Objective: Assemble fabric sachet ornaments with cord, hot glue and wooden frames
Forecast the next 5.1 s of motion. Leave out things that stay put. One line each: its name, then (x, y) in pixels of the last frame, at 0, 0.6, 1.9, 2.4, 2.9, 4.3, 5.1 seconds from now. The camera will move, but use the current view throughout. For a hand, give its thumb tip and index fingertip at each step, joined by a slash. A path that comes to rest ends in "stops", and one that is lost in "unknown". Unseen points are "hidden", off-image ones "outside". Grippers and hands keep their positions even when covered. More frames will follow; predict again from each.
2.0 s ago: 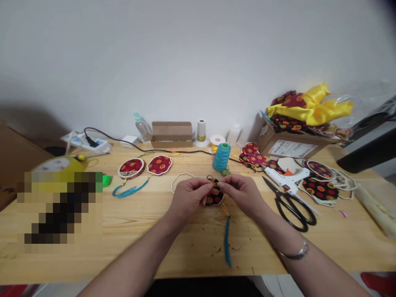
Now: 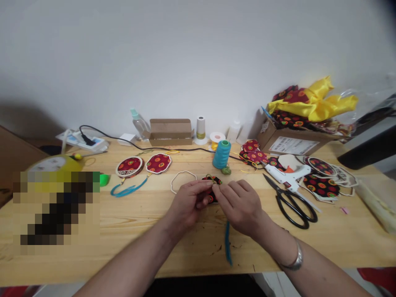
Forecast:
left hand: (214, 183)/(209, 190) (214, 181)/(214, 186) (217, 184)/(219, 185) stops
right hand: (218, 195)/(214, 188) (213, 205)/(209, 203) (216, 184)/(213, 183) (215, 184)/(214, 184) (215, 184)/(215, 185) (219, 185)/(215, 185) (222, 184)/(215, 186)

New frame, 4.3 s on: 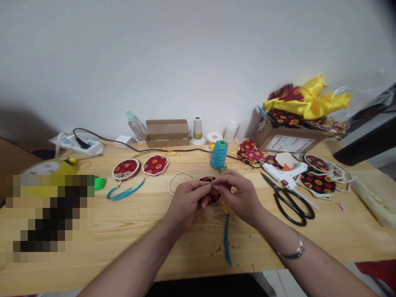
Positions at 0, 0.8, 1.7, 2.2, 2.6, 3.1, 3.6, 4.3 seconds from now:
right hand: (217, 185)/(213, 185) (219, 184)/(213, 186) (219, 175)/(217, 184) (215, 181)/(218, 187) (212, 190)/(213, 189) (214, 181)/(213, 187) (217, 179)/(215, 183) (214, 186)/(214, 187)

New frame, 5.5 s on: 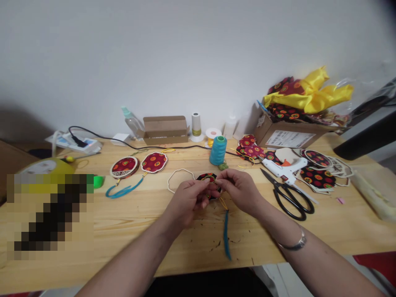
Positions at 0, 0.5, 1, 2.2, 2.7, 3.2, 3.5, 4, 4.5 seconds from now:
left hand: (212, 178)/(218, 188) (215, 184)/(214, 184) (213, 183)/(213, 184) (217, 184)/(215, 185) (211, 187)/(219, 187) (210, 188)/(219, 187) (212, 190)/(220, 186) (213, 180)/(215, 185) (216, 185)/(218, 188)

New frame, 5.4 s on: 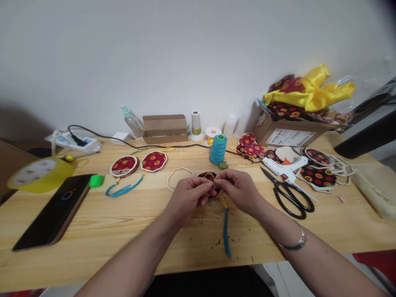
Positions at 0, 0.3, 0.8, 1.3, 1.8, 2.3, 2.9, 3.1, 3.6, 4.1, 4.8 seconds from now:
left hand: (216, 183)/(216, 189) (216, 182)/(216, 189) (217, 182)/(216, 189) (217, 183)/(216, 188) (217, 182)/(216, 188) (215, 181)/(215, 185) (211, 179)/(210, 182) (212, 179)/(211, 183) (212, 180)/(211, 185) (213, 179)/(213, 183) (211, 180)/(210, 183)
right hand: (216, 180)/(216, 187) (216, 181)/(215, 186) (216, 181)/(216, 187) (217, 181)/(216, 186) (216, 180)/(216, 186) (215, 180)/(214, 185) (214, 179)/(215, 184) (214, 179)/(213, 184) (215, 178)/(216, 180) (216, 185)/(211, 185) (215, 193)/(210, 185)

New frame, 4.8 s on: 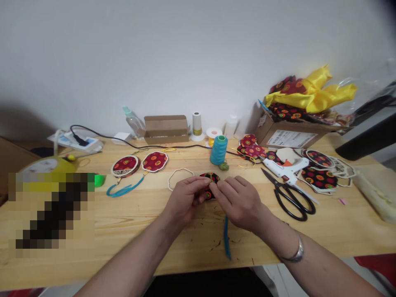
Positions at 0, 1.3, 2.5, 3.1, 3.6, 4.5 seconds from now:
thin yellow cord: (211, 181) (212, 183) (215, 185) (213, 171) (202, 165) (207, 169)
left hand: (212, 180)/(211, 184) (217, 186)/(215, 194) (216, 183)/(215, 190) (213, 173)/(211, 166) (203, 162)/(204, 159) (210, 165)/(208, 169)
right hand: (215, 193)/(211, 186) (220, 183)/(209, 182) (220, 183)/(216, 188) (216, 168)/(221, 176) (201, 164)/(207, 172) (206, 168)/(210, 175)

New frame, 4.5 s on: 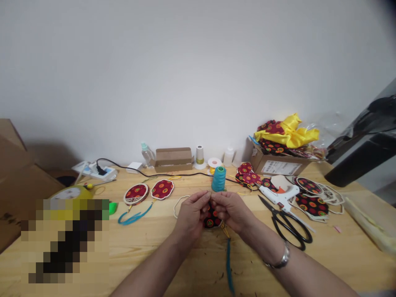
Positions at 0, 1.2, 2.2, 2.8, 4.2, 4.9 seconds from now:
thin yellow cord: (211, 197) (215, 209) (214, 204) stops
left hand: (213, 194)/(212, 197) (219, 207)/(219, 211) (217, 204)/(218, 207) (219, 204)/(215, 211) (215, 203)/(213, 207) (217, 204)/(214, 208)
right hand: (210, 197)/(214, 203) (213, 203)/(217, 207) (214, 198)/(215, 204) (214, 199)/(217, 205) (219, 203)/(219, 206) (219, 200)/(217, 205)

